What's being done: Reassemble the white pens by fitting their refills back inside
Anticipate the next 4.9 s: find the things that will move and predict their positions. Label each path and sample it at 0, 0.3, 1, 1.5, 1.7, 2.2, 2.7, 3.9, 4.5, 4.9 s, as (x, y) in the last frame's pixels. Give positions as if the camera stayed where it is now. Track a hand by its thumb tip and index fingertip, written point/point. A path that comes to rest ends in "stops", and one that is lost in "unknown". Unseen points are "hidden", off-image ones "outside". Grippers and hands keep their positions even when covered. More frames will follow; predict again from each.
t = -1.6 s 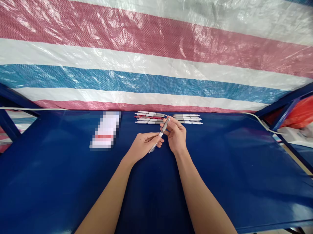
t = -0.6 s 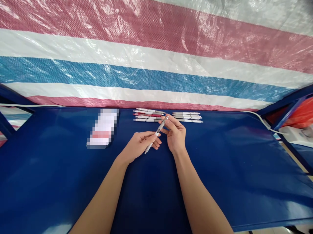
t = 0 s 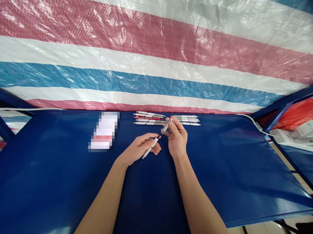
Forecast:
white pen barrel: (151, 148) (151, 146) (141, 137) (141, 135) (141, 134) (144, 139) (150, 151) (147, 138) (150, 133) (151, 136)
grey pen grip section: (167, 126) (173, 116) (161, 124) (158, 124) (158, 124) (161, 126) stops
thin dark pen refill: (160, 136) (162, 129) (141, 119) (140, 120) (140, 119) (147, 122) (160, 141) (171, 131) (166, 131) (165, 134)
left hand: (157, 140)/(160, 137) (157, 138)/(160, 136) (141, 128)/(145, 123) (142, 127)/(145, 122) (141, 127)/(144, 122) (149, 132)/(150, 126) (156, 150)/(156, 141) (150, 129)/(151, 128) (151, 128)/(147, 126) (156, 134)/(150, 131)
right hand: (170, 122)/(171, 118) (177, 112)/(178, 108) (158, 131)/(153, 130) (160, 127)/(154, 128) (160, 127)/(154, 128) (166, 124)/(164, 121) (164, 138)/(162, 134) (181, 119)/(177, 115) (172, 120)/(168, 120) (172, 123)/(169, 121)

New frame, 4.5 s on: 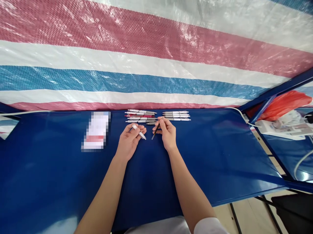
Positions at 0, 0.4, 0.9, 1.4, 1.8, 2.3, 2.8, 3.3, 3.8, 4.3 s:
white pen barrel: (139, 132) (141, 135) (140, 134) (143, 138) (139, 137) (136, 135) (134, 134) (137, 135) (135, 134) (134, 133)
thin dark pen refill: (156, 129) (155, 132) (154, 135) (153, 134) (153, 135) (151, 135) (153, 131) (153, 136) (155, 135) (154, 132)
left hand: (141, 128)/(137, 125) (145, 133)/(140, 130) (145, 134)/(145, 132) (146, 136)/(148, 135) (145, 137)/(145, 135) (137, 130)/(134, 124) (135, 130)/(132, 124) (139, 131)/(136, 124) (136, 129)/(135, 123) (139, 134)/(139, 125)
right hand: (161, 119)/(158, 119) (161, 121)/(159, 120) (161, 123)/(160, 121) (157, 124)/(156, 122) (159, 126)/(156, 123) (157, 126)/(155, 126) (151, 132)/(146, 129) (157, 128)/(155, 125) (160, 124)/(158, 121) (161, 120)/(159, 117)

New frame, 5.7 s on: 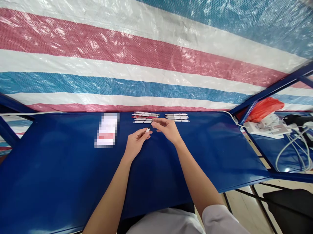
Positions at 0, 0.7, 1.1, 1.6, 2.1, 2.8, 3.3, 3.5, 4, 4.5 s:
white pen barrel: (145, 133) (142, 132) (142, 132) (144, 133) (147, 136) (145, 140) (148, 140) (148, 140) (151, 140) (153, 144)
grey pen grip section: hidden (156, 123) (156, 125) (156, 127) (163, 129) (163, 123) (168, 120) (169, 120) (166, 125) (161, 129)
thin dark pen refill: (151, 125) (146, 121) (146, 121) (147, 122) (151, 123) (153, 129) (157, 129) (158, 129) (158, 131) hidden
left hand: (150, 132)/(150, 129) (147, 129)/(145, 127) (147, 130)/(146, 126) (148, 131)/(147, 127) (153, 132)/(151, 128) (152, 139)/(151, 135) (153, 140)/(153, 137) (154, 141)/(154, 137) (156, 141)/(157, 137) (158, 139)/(157, 138)
right hand: (152, 123)/(151, 121) (161, 125)/(156, 125) (161, 125)/(156, 126) (157, 127)/(154, 127) (163, 126)/(163, 125) (164, 124)/(163, 119) (169, 118)/(169, 114) (171, 118)/(171, 114) (168, 121)/(168, 116) (162, 127)/(163, 122)

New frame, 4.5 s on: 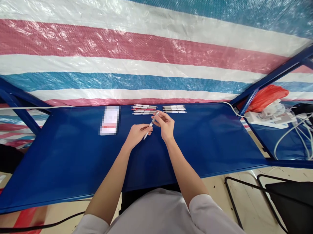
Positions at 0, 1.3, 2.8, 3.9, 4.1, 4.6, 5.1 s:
white pen barrel: (148, 131) (145, 129) (147, 130) (146, 130) (147, 131) (149, 124) (149, 123)
right hand: (155, 116)/(156, 112) (154, 115)/(154, 112) (155, 114)/(156, 114) (155, 113)/(156, 113) (155, 114)/(157, 115) (156, 112)/(157, 112) (155, 114)/(161, 117)

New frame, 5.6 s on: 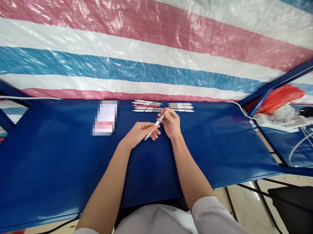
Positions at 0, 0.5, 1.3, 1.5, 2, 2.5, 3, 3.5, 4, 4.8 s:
white pen barrel: (151, 131) (156, 128) (156, 130) (156, 124) (154, 131) (156, 121) (154, 114) (161, 113) (177, 115) (179, 115)
grey pen grip section: (161, 118) (164, 118) (165, 117) (163, 116) (162, 118) (162, 114) (136, 109) (142, 113) (166, 118) (167, 116)
left hand: (159, 126)/(161, 129) (160, 127)/(161, 126) (161, 127)/(162, 130) (159, 125)/(160, 124) (159, 128)/(161, 131) (157, 124)/(158, 121) (153, 109)/(150, 111) (146, 110)/(147, 111) (152, 123)/(152, 116) (157, 129)/(153, 117)
right hand: (165, 111)/(165, 110) (164, 110)/(169, 113) (168, 112)/(167, 112) (166, 110)/(166, 111) (164, 111)/(163, 111) (164, 108)/(163, 107) (165, 114)/(163, 112) (166, 114)/(166, 110) (190, 108)/(185, 110) (195, 112)/(191, 117)

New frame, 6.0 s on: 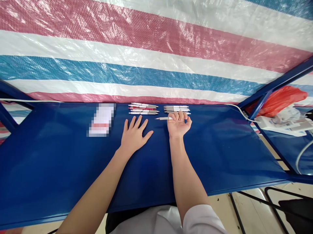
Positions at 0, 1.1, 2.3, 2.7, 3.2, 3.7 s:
white pen barrel: (172, 118) (171, 118) (164, 121) (163, 122) (161, 124) hidden
grey pen grip section: (161, 118) (161, 119) (156, 122) (153, 124) (161, 121) (166, 119)
left hand: (152, 132)/(148, 119) (152, 131)/(147, 120) (155, 124)/(156, 120) (152, 125)/(153, 124) (154, 128)/(155, 126) (155, 127)/(154, 120)
right hand: (188, 115)/(186, 120) (188, 115)/(185, 120) (190, 114)/(179, 121) (174, 115)/(170, 109) (162, 128)/(155, 125) (174, 120)/(170, 119)

